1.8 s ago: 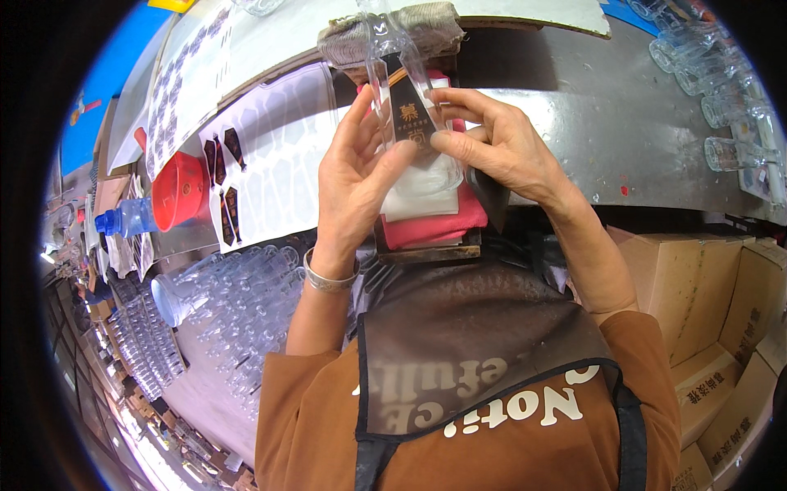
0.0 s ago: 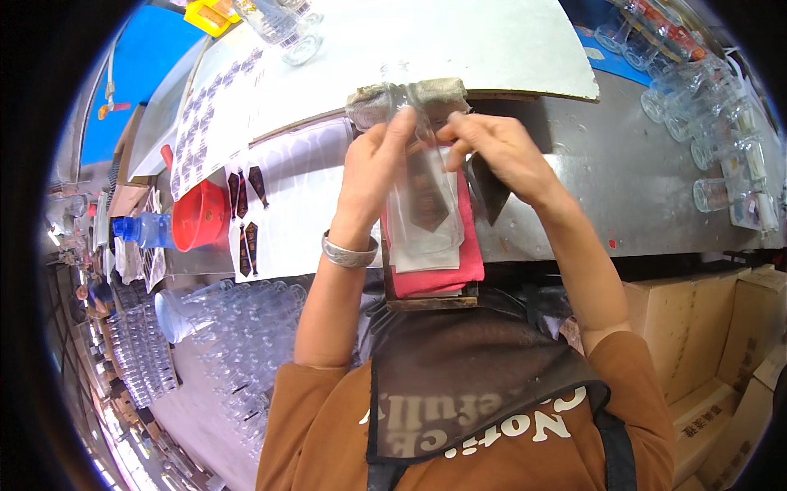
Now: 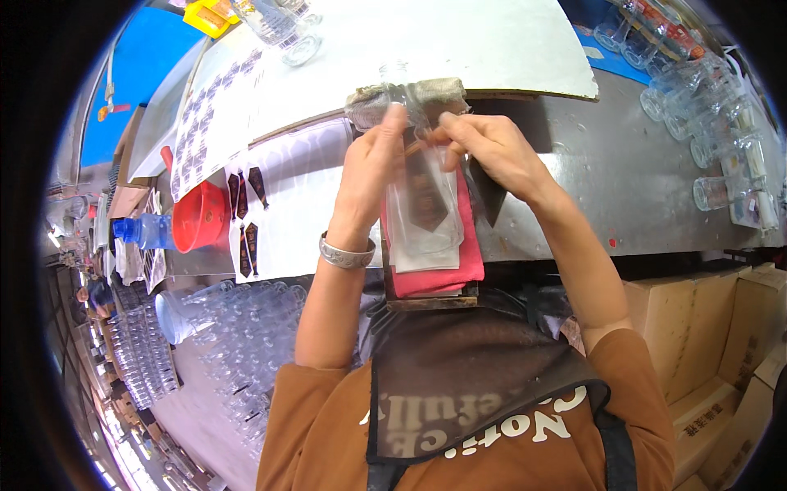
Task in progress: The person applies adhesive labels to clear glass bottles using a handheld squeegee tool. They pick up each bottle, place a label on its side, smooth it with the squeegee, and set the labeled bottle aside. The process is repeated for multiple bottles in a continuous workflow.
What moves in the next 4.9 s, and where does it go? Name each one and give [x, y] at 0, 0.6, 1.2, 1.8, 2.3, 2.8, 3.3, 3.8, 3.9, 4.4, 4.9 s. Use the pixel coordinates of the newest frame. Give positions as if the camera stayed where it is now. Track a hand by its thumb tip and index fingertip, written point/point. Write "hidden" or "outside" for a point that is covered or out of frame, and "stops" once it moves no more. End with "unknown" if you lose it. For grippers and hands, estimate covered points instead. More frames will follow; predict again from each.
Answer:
clear glass bottle: [421, 178] [424, 181] [425, 176] [423, 173] [418, 173] [423, 178] [421, 176] [432, 173] [430, 166] stops
black squeegee: [487, 193] [472, 190] [427, 76] [421, 140] [448, 256] [431, 76] [421, 167] [507, 236] [504, 256] [521, 267] [528, 270]
black tie-shaped label: [425, 194] [429, 192] [432, 180] [432, 183] [423, 186] [427, 186] [427, 195] [429, 188] [430, 186] [432, 179] [432, 179]
left hand: [393, 108]/[408, 151] [386, 120]/[429, 142] [436, 254]/[375, 171] [441, 254]/[365, 173] [436, 258]/[363, 178] [439, 256]/[372, 180] [441, 257]/[365, 182] [450, 251]/[394, 179] [448, 248]/[395, 177] [232, 158]/[194, 162] [227, 152]/[194, 145]
right hand: [444, 118]/[440, 146] [416, 126]/[436, 158] [425, 85]/[407, 62] [432, 165]/[414, 150] [468, 242]/[452, 233] [432, 81]/[423, 57] [432, 184]/[425, 167] [492, 176]/[464, 202] [473, 193]/[452, 204] [496, 211]/[498, 188] [508, 210]/[506, 189]

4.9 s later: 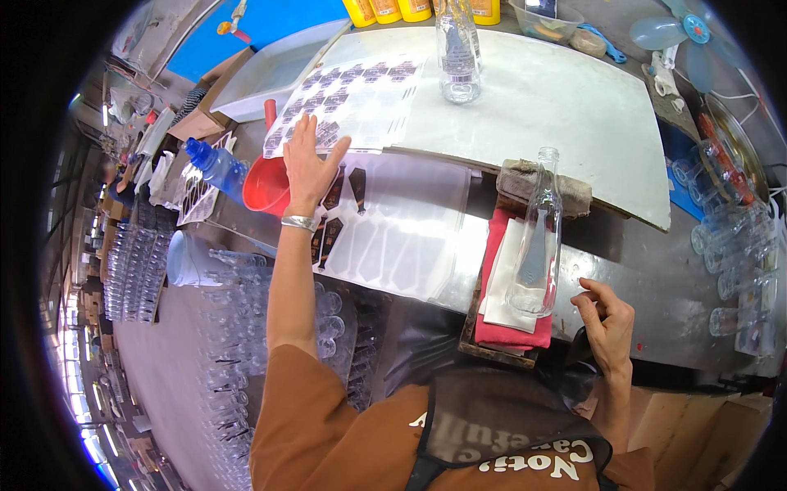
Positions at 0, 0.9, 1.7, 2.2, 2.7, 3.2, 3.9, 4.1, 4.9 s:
black squeegee: [580, 350] [580, 324] hidden hidden hidden [550, 323] [554, 322] [552, 321] [576, 277]
clear label with printed text: [336, 101] [365, 108] [394, 130] [543, 232] [542, 261] [538, 253] [541, 256] stops
left hand: [347, 142]/[315, 116] [401, 138]/[377, 120] [391, 152]/[388, 134] [527, 290]/[544, 233] [528, 271]/[542, 229] [524, 268]/[539, 227] [525, 271]/[542, 231] stops
right hand: [581, 299]/[583, 282] [561, 310]/[565, 289] [537, 323]/[560, 273] [529, 317]/[556, 268] [537, 315]/[556, 268] [541, 267]/[548, 239] [543, 268]/[546, 239] [541, 268]/[545, 242] [582, 270]/[578, 249]

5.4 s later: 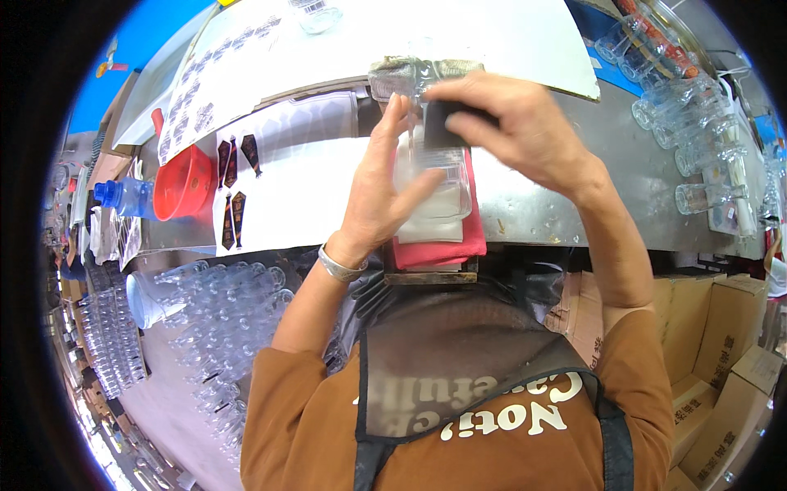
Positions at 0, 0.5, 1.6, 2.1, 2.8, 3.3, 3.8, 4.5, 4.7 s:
clear glass bottle: [434, 147] [433, 134] [415, 147] outside outside stops
black squeegee: [453, 124] hidden [464, 119] [548, 203] [664, 90] [701, 47] [646, 51] [670, 77] [691, 109]
clear label with printed text: [439, 162] hidden [414, 164] hidden hidden hidden hidden hidden hidden
clear glass bottle: hidden hidden hidden [695, 104] [673, 102] [681, 69] [494, 1] [438, 148] [419, 148]
pair of clear glass bottles: hidden hidden hidden hidden [748, 129] [748, 129] [666, 74] [644, 76] [641, 88]
left hand: [443, 176]/[393, 95] [456, 224]/[367, 129] [425, 56]/[410, 40] unknown
right hand: [463, 100]/[444, 71] [423, 177]/[416, 165] [450, 147]/[445, 131] [562, 202]/[552, 173] [678, 77]/[685, 78] unknown

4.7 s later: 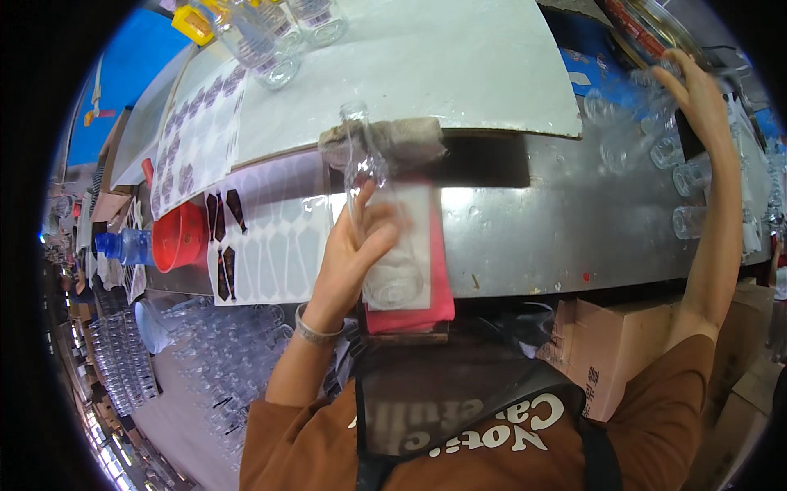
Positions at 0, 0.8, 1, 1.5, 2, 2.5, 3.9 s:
black squeegee: [690, 133] [619, 215] [616, 239] [534, 288] [486, 322] [500, 310] [482, 289]
clear glass bottle: [379, 221] [387, 212] [392, 213] stops
pair of clear glass bottles: [633, 113] [542, 179] [548, 173] stops
black tie-shaped label: [235, 207] [235, 207] [235, 207] [235, 207] [235, 207] [260, 239] [398, 245]
left hand: [390, 225]/[373, 182] [383, 281]/[364, 235] [395, 283]/[369, 230] [398, 285]/[377, 237] [335, 249]/[288, 210] [273, 260]/[246, 242] [398, 271]/[400, 256]
right hand: [655, 71]/[664, 58] [575, 137]/[582, 84] [583, 157]/[602, 99] [510, 255]/[513, 208] [461, 270]/[468, 228] [482, 258]/[482, 231] [451, 225]/[447, 201]

